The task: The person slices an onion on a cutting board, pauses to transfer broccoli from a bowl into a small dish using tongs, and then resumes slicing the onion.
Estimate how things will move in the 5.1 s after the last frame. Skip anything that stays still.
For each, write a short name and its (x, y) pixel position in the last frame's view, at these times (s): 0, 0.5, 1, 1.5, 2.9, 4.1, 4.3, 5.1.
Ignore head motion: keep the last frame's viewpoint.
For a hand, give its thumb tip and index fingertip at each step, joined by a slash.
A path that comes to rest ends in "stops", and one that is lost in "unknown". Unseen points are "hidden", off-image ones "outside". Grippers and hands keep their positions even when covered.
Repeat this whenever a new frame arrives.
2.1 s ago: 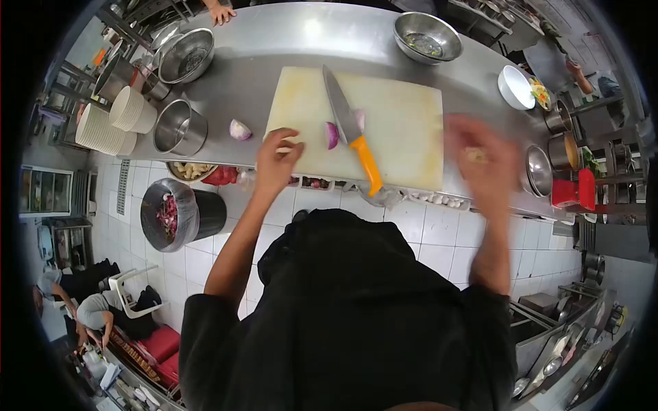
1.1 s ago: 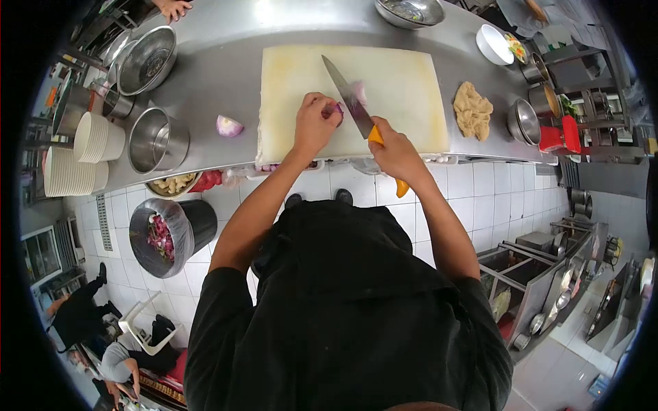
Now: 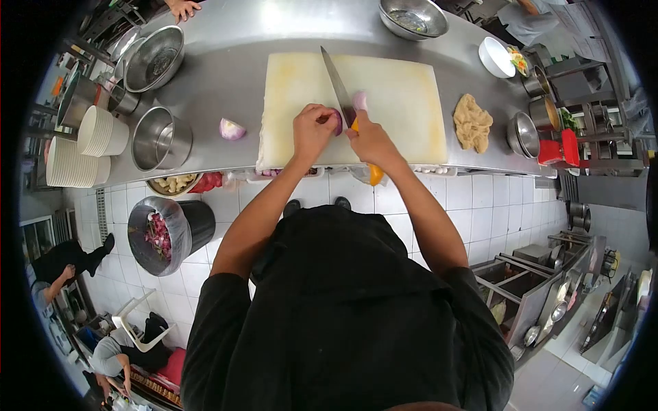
chef's knife with orange handle: (349, 113) (342, 120) (349, 129) (348, 125) (345, 128) (345, 124) (345, 129) (346, 131)
right hand: (351, 131)/(360, 121) (343, 144)/(353, 135) (351, 149)/(360, 142) (350, 145)/(360, 135) (349, 149)/(358, 144) (351, 142)/(357, 136) (350, 149)/(357, 145) (351, 149)/(357, 143)

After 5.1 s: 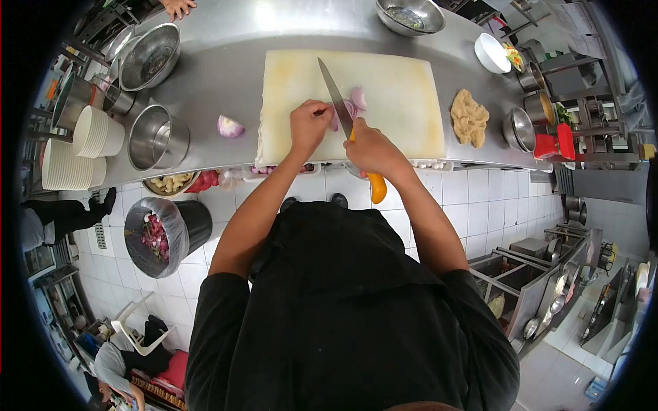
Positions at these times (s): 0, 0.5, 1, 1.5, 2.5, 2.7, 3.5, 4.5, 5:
chef's knife with orange handle: (347, 125) (343, 125) (340, 109) (319, 121) (354, 115) (356, 117) (342, 125) (332, 116) (332, 113)
large red onion half: (230, 126) (230, 126) (230, 126) (230, 130) (310, 100) (306, 101) (318, 109) stops
left hand: (329, 110)/(329, 107) (330, 111)/(330, 107) (333, 110)/(332, 106) (244, 133)/(225, 119) (323, 79)/(301, 91) (310, 84)/(301, 77) (319, 116)/(317, 98) (315, 109)/(311, 97) (313, 107)/(311, 96)
right hand: (353, 144)/(358, 138) (344, 146)/(351, 139) (341, 128)/(351, 125) (323, 141)/(330, 137) (358, 136)/(365, 122) (360, 139)/(366, 122) (346, 141)/(355, 136) (335, 135)/(343, 128) (333, 130)/(343, 124)

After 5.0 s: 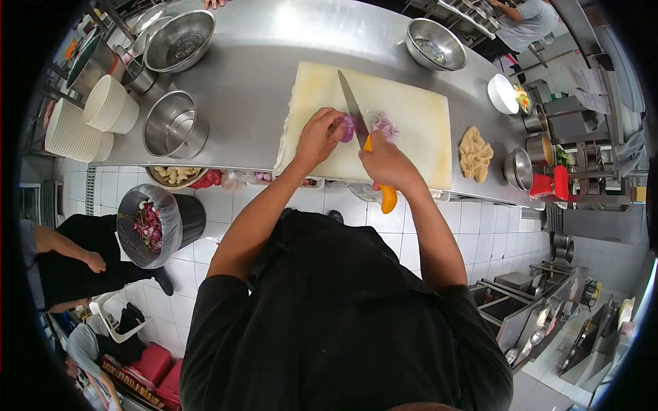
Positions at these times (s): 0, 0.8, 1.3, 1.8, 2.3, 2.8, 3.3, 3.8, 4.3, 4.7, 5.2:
chef's knife with orange handle: (363, 137) (358, 134) (361, 125) (361, 136) (358, 124) (353, 131) (362, 134) (355, 135) (364, 130) (365, 142) (371, 149)
right hand: (363, 152)/(371, 148) (359, 152)/(365, 146) (366, 144)/(369, 136) (359, 152)/(368, 150) (361, 141)/(366, 137) (356, 152)/(362, 144) (363, 152)/(371, 148) (357, 156)/(363, 151) (368, 151)/(376, 143) (364, 159)/(371, 156) (371, 164)/(378, 162)

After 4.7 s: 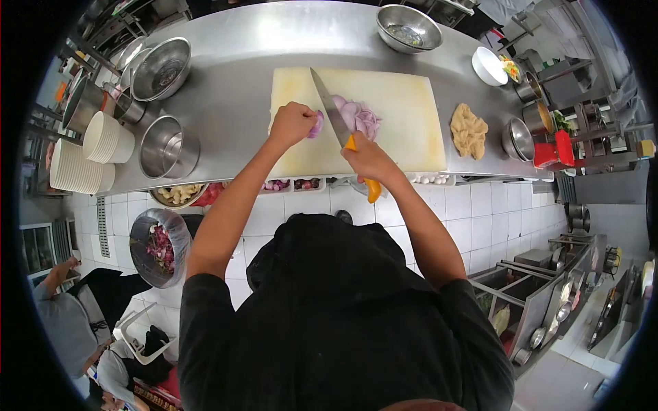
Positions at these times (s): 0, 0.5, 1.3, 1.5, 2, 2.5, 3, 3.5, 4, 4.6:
chef's knife with orange handle: (343, 134) (348, 139) (343, 131) (337, 131) (340, 131) (341, 130) (330, 123) (338, 130) (337, 122) (329, 128)
right hand: (344, 151)/(353, 147) (349, 153)/(358, 151) (344, 146)/(352, 141) (337, 149)/(345, 144) (347, 147)/(350, 143) (342, 145)/(350, 141) (333, 146)/(339, 141) (339, 145)/(347, 142) (343, 137)/(346, 131) (331, 149)/(338, 143)

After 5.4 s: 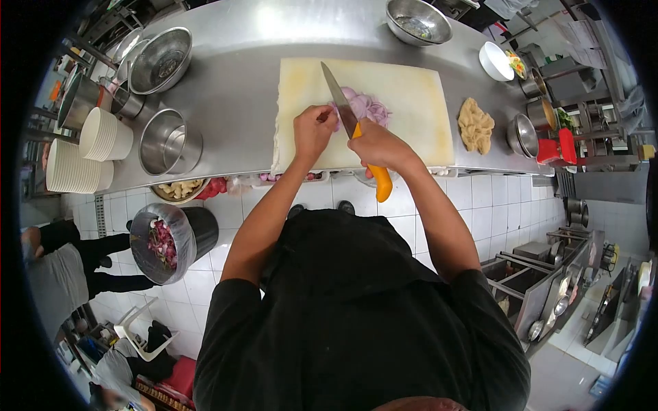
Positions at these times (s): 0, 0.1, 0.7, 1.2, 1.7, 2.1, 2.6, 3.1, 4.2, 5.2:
chef's knife with orange handle: (352, 127) (351, 127) (343, 116) (351, 128) (346, 124) (339, 115) (332, 122) (368, 128) (358, 124) (366, 128)
left hand: (333, 113)/(332, 109) (333, 113)/(332, 109) (332, 113)/(331, 109) (334, 114)/(332, 110) (333, 113)/(332, 110) (336, 115)/(334, 109) (298, 135)/(297, 126) (237, 182)/(236, 175) (251, 240)/(246, 232) (286, 175)/(279, 166)
right hand: (360, 145)/(359, 138) (360, 145)/(358, 138) (350, 135)/(353, 129) (355, 144)/(359, 139) (353, 142)/(354, 135) (343, 138)/(348, 132) (335, 142)/(341, 137) (366, 147)/(375, 143) (358, 136)/(358, 138) (368, 139)/(364, 133)

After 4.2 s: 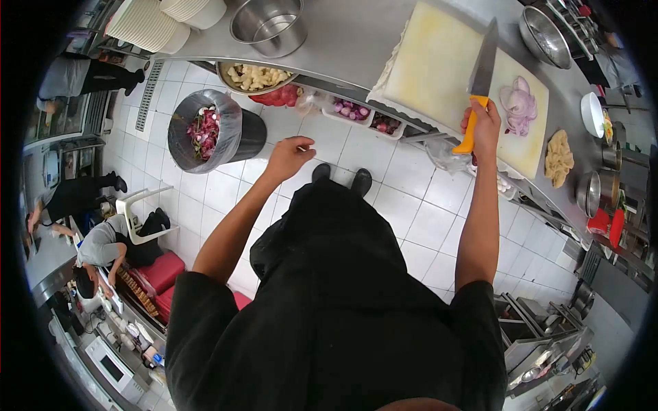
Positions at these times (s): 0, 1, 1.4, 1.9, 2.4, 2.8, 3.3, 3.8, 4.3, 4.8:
chef's knife with orange handle: (479, 89) (483, 97) (483, 96) (487, 95) (489, 90) (480, 82) (466, 69) (456, 66) (469, 72) (529, 112)
small peeled red onion: hidden hidden hidden (350, 126) (443, 95) (458, 64) (456, 58) (457, 56) (450, 45) (458, 34)
small red onion half: hidden hidden hidden hidden hidden hidden hidden (463, 64) (479, 71) (485, 79)
left hand: (314, 151)/(311, 142) (360, 116)/(357, 104) (367, 114)/(362, 110) (354, 134)/(354, 122) (431, 107)/(449, 77) (446, 71)/(456, 46) (449, 66)/(452, 55) (450, 69)/(453, 56) (443, 58)/(448, 40) (481, 82)/(490, 66)
right hand: (474, 100)/(472, 102) (481, 108)/(477, 102) (481, 108)/(477, 102) (478, 105)/(478, 105) (482, 99)/(479, 103) (476, 98)/(482, 103) (463, 87)/(473, 93) (453, 85)/(463, 91) (467, 86)/(468, 92) (523, 121)/(519, 128)

